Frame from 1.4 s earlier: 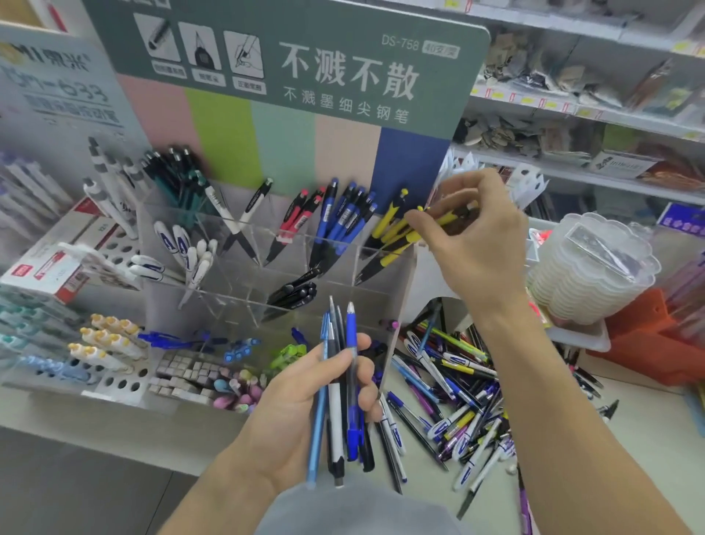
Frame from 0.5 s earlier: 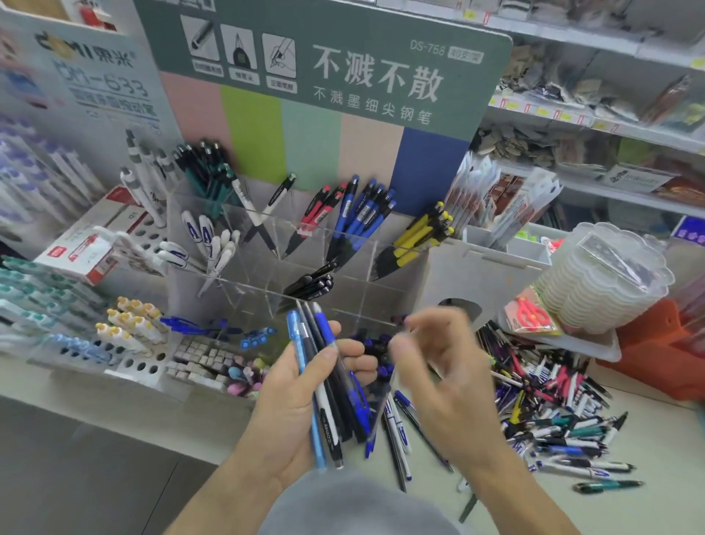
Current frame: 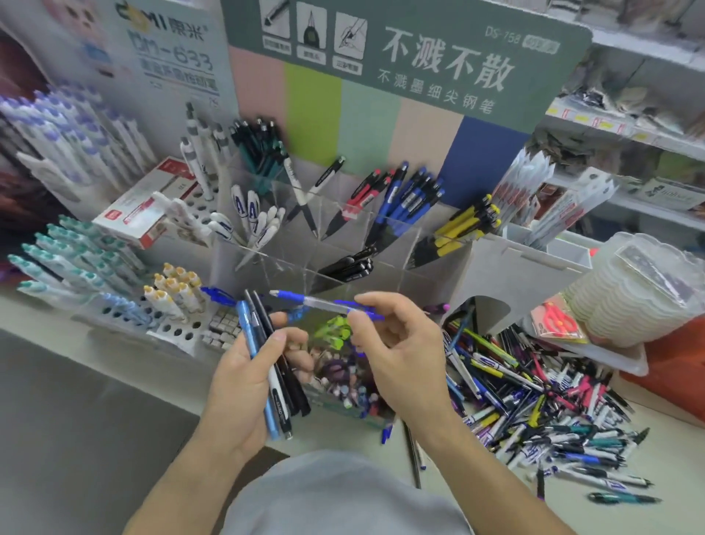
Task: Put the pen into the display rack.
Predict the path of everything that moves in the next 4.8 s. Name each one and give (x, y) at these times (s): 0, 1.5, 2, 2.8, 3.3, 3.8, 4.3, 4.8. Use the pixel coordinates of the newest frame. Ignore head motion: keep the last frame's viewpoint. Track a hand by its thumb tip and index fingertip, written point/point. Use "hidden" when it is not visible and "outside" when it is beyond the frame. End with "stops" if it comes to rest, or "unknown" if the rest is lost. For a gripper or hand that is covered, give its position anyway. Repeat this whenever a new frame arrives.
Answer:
blue and clear ballpoint pen: (325, 304) (220, 294) (220, 294) (220, 294) hidden hidden hidden hidden
glossy black pen: (280, 353) (296, 315) (370, 253) (346, 263) stops
white pen with black grip: (270, 370) (286, 375) (291, 341) (330, 275) (313, 178) stops
light blue pen: (257, 366) (265, 342) (277, 332) (279, 288) (256, 233) (317, 241) (279, 313) (298, 302)
left hand: (283, 330)/(291, 315) (274, 307)/(293, 299) (287, 298)/(302, 295) (280, 255)/(304, 260) (256, 214)/(259, 197) (320, 247)/(326, 230) (291, 336)/(280, 298) (305, 318)/(286, 290)
right hand: (352, 315)/(352, 305) (315, 347)/(306, 341) (399, 240)/(409, 224) (356, 288)/(356, 276) (323, 155)/(320, 137) (331, 229)/(338, 216) (288, 302)/(291, 287) (441, 362)/(434, 354)

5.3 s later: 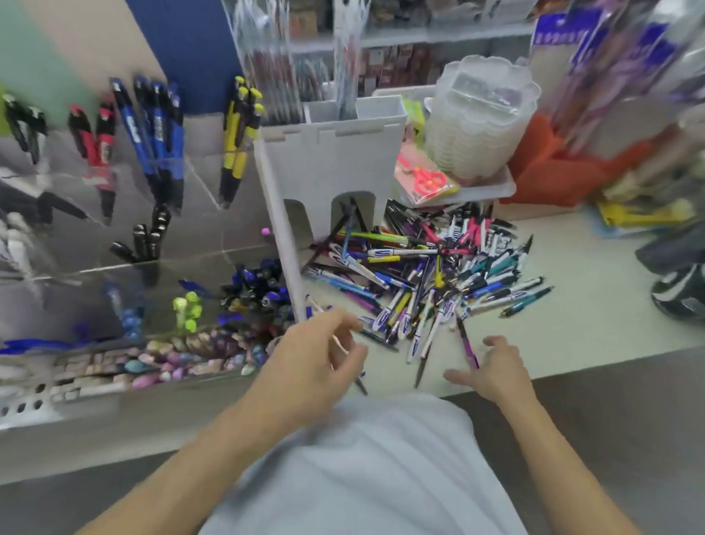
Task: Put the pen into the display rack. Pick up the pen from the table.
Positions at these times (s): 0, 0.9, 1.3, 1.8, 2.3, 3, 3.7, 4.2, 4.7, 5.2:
bunch of white pens with blue clips: hidden (384, 328) (382, 318) (389, 324) (407, 323) (399, 326) (397, 334) (409, 315) (423, 338) (404, 322)
bunch of black pens: hidden hidden (384, 357) (375, 338) (391, 330) (389, 324) (392, 345) (399, 326) (418, 348) (395, 319)
purple pen with black grip: (467, 344) (415, 344) (393, 344) (395, 355) (421, 354) (392, 355) hidden hidden (436, 360) (415, 340)
purple pen with black grip: hidden hidden hidden (381, 308) (398, 317) (394, 312) (389, 315) (407, 282) (412, 319) (393, 305)
slim black pen: hidden (373, 377) (366, 368) (366, 367) (377, 362) (395, 354) (400, 351) (428, 335) (482, 306) (482, 306)
left hand: (360, 344)/(362, 329) (372, 316)/(352, 314) (394, 312)/(379, 313) (396, 321)/(385, 312) (424, 354)/(395, 332) (415, 348)/(413, 329) (419, 313)/(403, 338) (435, 312)/(430, 312) (446, 327)/(447, 329) (428, 299)/(425, 302)
right hand: (443, 376)/(481, 350) (402, 315)/(417, 321) (387, 320)/(398, 327) (385, 327)/(379, 326) (418, 314)/(419, 331) (415, 291)/(395, 318) (398, 321)/(389, 330) (419, 283)/(420, 263) (396, 271)/(396, 263) (418, 272)/(412, 260)

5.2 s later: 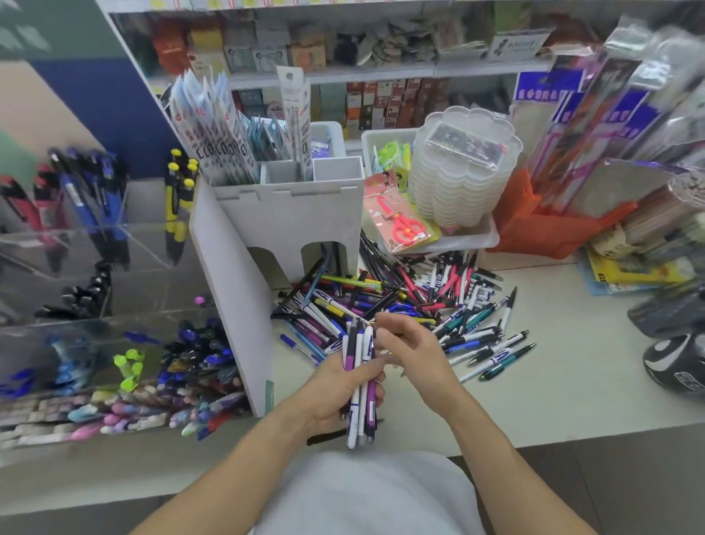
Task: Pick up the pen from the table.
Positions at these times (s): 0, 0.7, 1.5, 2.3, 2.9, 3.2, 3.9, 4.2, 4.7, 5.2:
bunch of white pens with blue clips: (359, 384) (344, 409) (336, 394) (347, 404) (361, 373) (390, 287) (389, 417) (385, 329) (401, 289) (417, 291)
bunch of black pens: (350, 381) (338, 390) (345, 379) (360, 404) (366, 399) (358, 394) (338, 388) (343, 400) (350, 391) (350, 392)
purple pen with black grip: (371, 403) (360, 417) hidden (368, 426) (364, 423) (359, 421) (340, 410) (346, 424) (352, 412) (347, 419)
purple pen with black grip: (349, 364) (317, 386) (314, 379) (333, 386) (335, 377) (332, 381) (315, 374) (328, 382) (328, 382) (334, 380)
left hand: (385, 362)/(385, 363) (354, 362)/(375, 385) (346, 378)/(365, 362) (363, 381)/(377, 386) (362, 356)/(385, 389) (377, 380)/(379, 396) (348, 368)/(357, 381) (362, 380)/(365, 386) (363, 379)/(374, 381) (367, 388)/(370, 376)
right hand: (379, 331)/(374, 316) (351, 351)/(359, 343) (338, 411)/(352, 404) (342, 362)/(355, 348) (376, 312)/(376, 310) (437, 254)/(426, 254) (358, 365)/(348, 376) (337, 328)/(333, 324) (363, 270)/(359, 277) (414, 240)/(392, 261)

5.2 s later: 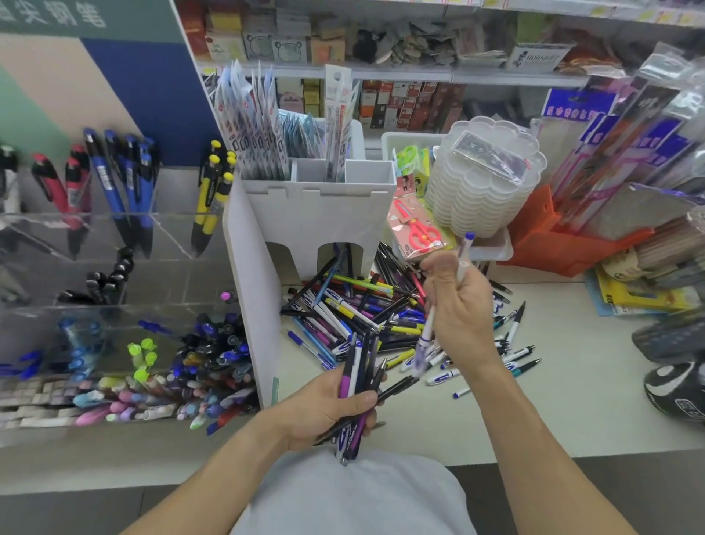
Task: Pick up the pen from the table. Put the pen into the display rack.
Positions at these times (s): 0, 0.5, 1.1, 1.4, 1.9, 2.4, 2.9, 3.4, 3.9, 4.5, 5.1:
bunch of white pens with blue clips: (443, 303) (409, 352) (432, 328) (476, 328) (421, 386) (398, 415) (407, 426) (408, 372) (374, 413) (284, 339) (19, 216)
bunch of black pens: (361, 397) (363, 405) (367, 406) (345, 399) (347, 383) (336, 390) (324, 371) (320, 377) (332, 366) (156, 381) outside
purple pen with black grip: (358, 425) (353, 433) (359, 440) (348, 421) hidden hidden hidden hidden hidden hidden outside
purple pen with black grip: (346, 384) (349, 386) (349, 384) (339, 374) (341, 366) (331, 367) (311, 357) (311, 355) (327, 349) (142, 390) hidden
left hand: (381, 395)/(381, 382) (379, 401)/(378, 386) (384, 411)/(384, 395) (367, 407)/(371, 384) (393, 392)/(380, 401) (375, 373)/(365, 389) (366, 359)/(356, 361) (354, 352)/(353, 354) (382, 376)/(374, 368) (220, 337)/(228, 343) outside
right hand: (444, 252)/(418, 271) (354, 354)/(367, 347) (390, 304)/(391, 306) (440, 292)/(436, 294) (384, 341)/(389, 356) (393, 352)/(374, 384) (370, 363)/(359, 404) (400, 338)/(392, 343) (333, 409)/(331, 421) (303, 306)/(291, 329) outside

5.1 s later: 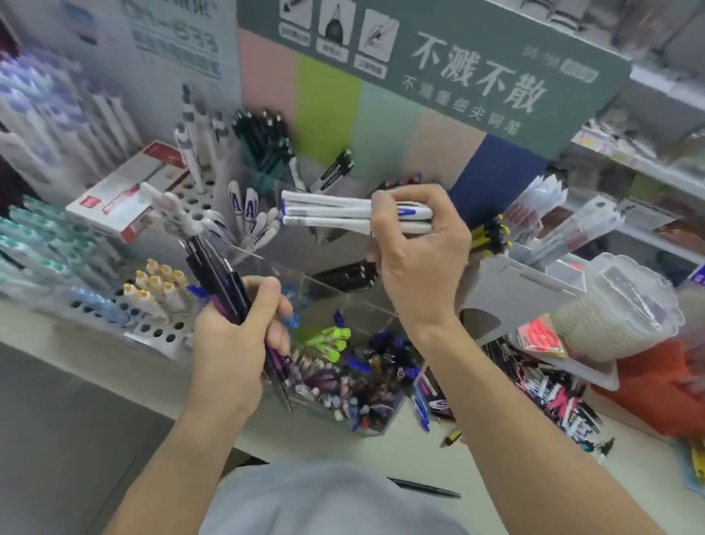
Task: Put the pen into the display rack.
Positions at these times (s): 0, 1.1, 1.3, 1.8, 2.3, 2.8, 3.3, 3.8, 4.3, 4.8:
bunch of white pens with blue clips: (355, 213) (237, 225) (244, 223) stops
bunch of black pens: (233, 303) (213, 315) (229, 319) (298, 379) (324, 411) (319, 436) (415, 362) (327, 343) (328, 311) (362, 271)
blue and clear ballpoint pen: hidden hidden hidden (297, 404) (322, 429) (324, 434) (330, 408) (335, 383) (340, 346) (280, 281)
purple pen with black grip: (270, 353) hidden hidden (301, 387) (336, 410) (333, 429) (311, 397) (328, 384) (322, 360) (268, 288)
purple pen with black grip: hidden (150, 285) (171, 289) (283, 352) (325, 372) (324, 371) (304, 355) (305, 340) (293, 316) (258, 276)
left hand: (274, 280)/(282, 296) (207, 272)/(212, 285) (226, 280)/(232, 293) (326, 343)/(335, 345) (350, 346)/(372, 385) (340, 345)/(363, 372) (332, 350)/(348, 344) (344, 339)/(352, 316) (334, 313)/(343, 297) (304, 272)/(304, 265)
right hand: (380, 196)/(386, 208) (212, 204)/(227, 179) (210, 200)/(227, 180) (322, 351)/(333, 319) (378, 326)/(388, 322) (341, 366)/(339, 358) (469, 354)/(470, 350) (355, 378)/(369, 380) (369, 341)/(367, 326) (388, 251)/(386, 258)

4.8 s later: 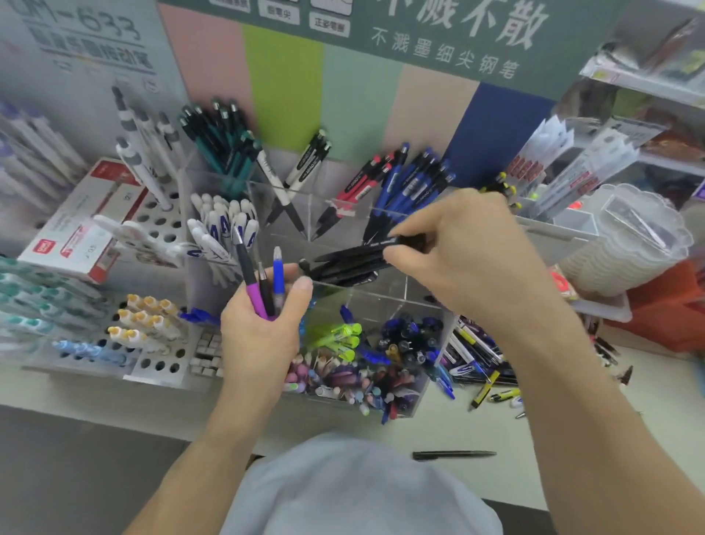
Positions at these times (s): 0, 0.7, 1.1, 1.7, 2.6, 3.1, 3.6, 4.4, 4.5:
bunch of black pens: (361, 257) (331, 251) (328, 246) (343, 250) stops
blue and clear ballpoint pen: (279, 292) (278, 321) (291, 372) (271, 356) (212, 320) stops
purple pen with black grip: (268, 303) (277, 337) (287, 400) (269, 370) (217, 367) (336, 322) (469, 281) (439, 302) (439, 302)
purple pen with black grip: (253, 292) (254, 297) (258, 361) (228, 353) (185, 361) (319, 324) (478, 285) (425, 299) (425, 299)
left hand: (302, 277)/(300, 270) (290, 283)/(301, 296) (287, 351)/(305, 340) (259, 346)/(269, 329) (199, 346)/(222, 345) (326, 302)/(331, 294) (382, 275)/(385, 235) (397, 301)/(398, 272) (442, 338)/(456, 327)
right hand: (391, 240)/(389, 246) (337, 252)/(343, 230) (340, 236)/(346, 222) (293, 394)/(300, 381) (237, 384)/(255, 361) (357, 323)/(342, 321) (475, 281)/(470, 270) (491, 318)/(506, 299) (512, 353)/(519, 351)

